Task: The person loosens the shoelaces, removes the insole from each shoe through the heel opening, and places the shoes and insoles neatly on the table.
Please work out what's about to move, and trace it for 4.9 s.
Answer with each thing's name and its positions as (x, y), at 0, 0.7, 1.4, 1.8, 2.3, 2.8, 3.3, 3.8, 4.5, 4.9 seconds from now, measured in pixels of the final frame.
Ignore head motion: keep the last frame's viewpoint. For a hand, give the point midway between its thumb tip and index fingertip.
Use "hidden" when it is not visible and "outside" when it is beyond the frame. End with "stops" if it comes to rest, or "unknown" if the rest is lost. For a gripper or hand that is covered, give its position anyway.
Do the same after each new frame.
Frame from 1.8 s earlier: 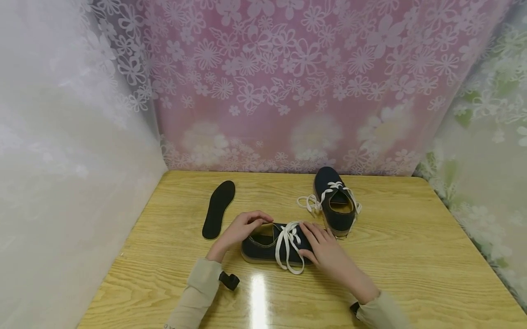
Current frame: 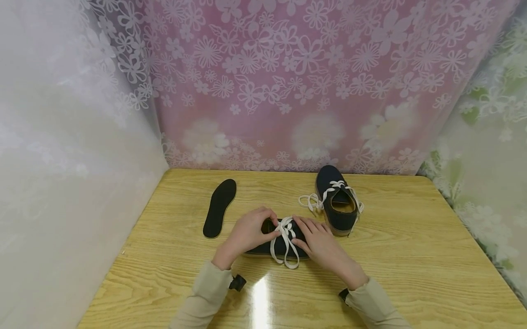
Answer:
left hand: (284, 229) (283, 225) (273, 218) (276, 221) (283, 226) (282, 223) (281, 223) (266, 214) (281, 225) (281, 225)

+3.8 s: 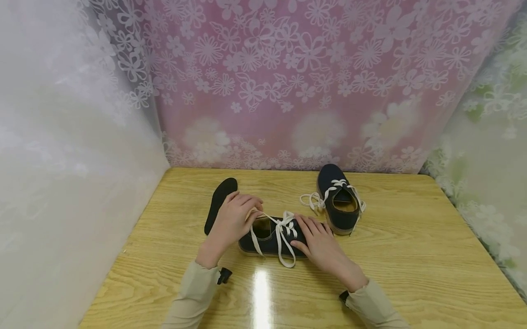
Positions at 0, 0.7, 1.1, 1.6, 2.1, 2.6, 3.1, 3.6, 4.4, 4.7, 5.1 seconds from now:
left hand: (269, 213) (284, 224) (284, 223) (279, 219) (273, 215) (282, 222) (283, 220) (272, 211) (283, 224) (283, 222) (276, 216)

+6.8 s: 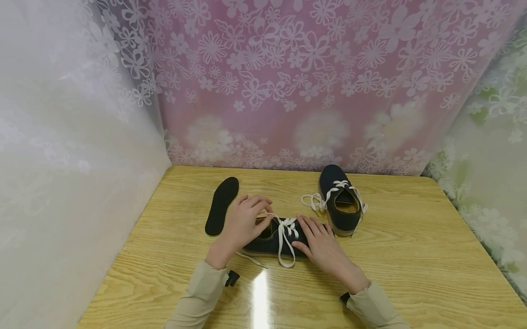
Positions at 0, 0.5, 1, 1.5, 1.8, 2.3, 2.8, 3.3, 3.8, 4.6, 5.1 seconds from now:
left hand: (278, 215) (286, 221) (283, 220) (276, 213) (271, 208) (276, 213) (297, 234) (285, 233) (276, 214) (288, 210) (270, 209)

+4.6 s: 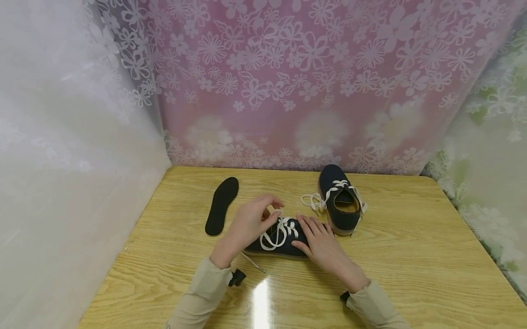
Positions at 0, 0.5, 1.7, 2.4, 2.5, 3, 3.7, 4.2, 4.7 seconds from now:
white shoelace: (278, 234) (274, 235) (272, 236) (284, 245) (285, 247) (283, 251) (285, 239) stops
left hand: (287, 209) (269, 209) (271, 212) (300, 228) (298, 229) (275, 237) (275, 191) (290, 214) (288, 209)

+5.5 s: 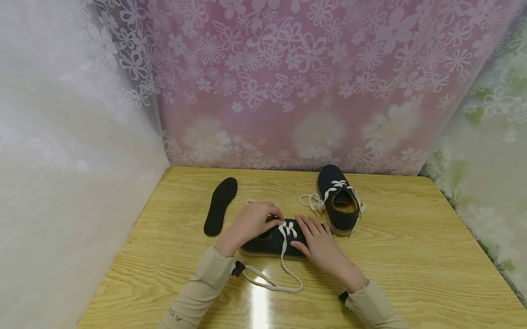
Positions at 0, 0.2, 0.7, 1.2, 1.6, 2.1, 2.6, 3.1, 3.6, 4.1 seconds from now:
left hand: (288, 222) (288, 221) (286, 216) (290, 219) (287, 213) (289, 217) (291, 223) (297, 233) (290, 224) (303, 228)

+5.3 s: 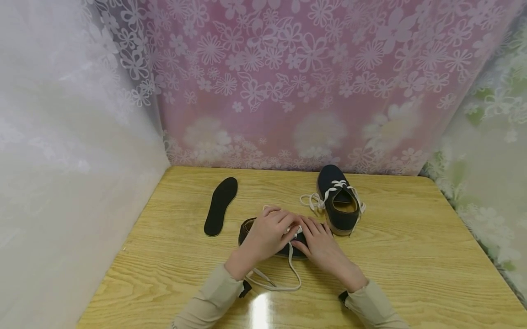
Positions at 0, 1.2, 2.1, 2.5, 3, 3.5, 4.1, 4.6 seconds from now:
white shoelace: (291, 246) (291, 244) (290, 247) (285, 248) (279, 247) stops
left hand: (304, 225) (299, 218) (285, 222) (275, 211) (258, 211) (278, 218) (267, 203) (277, 214)

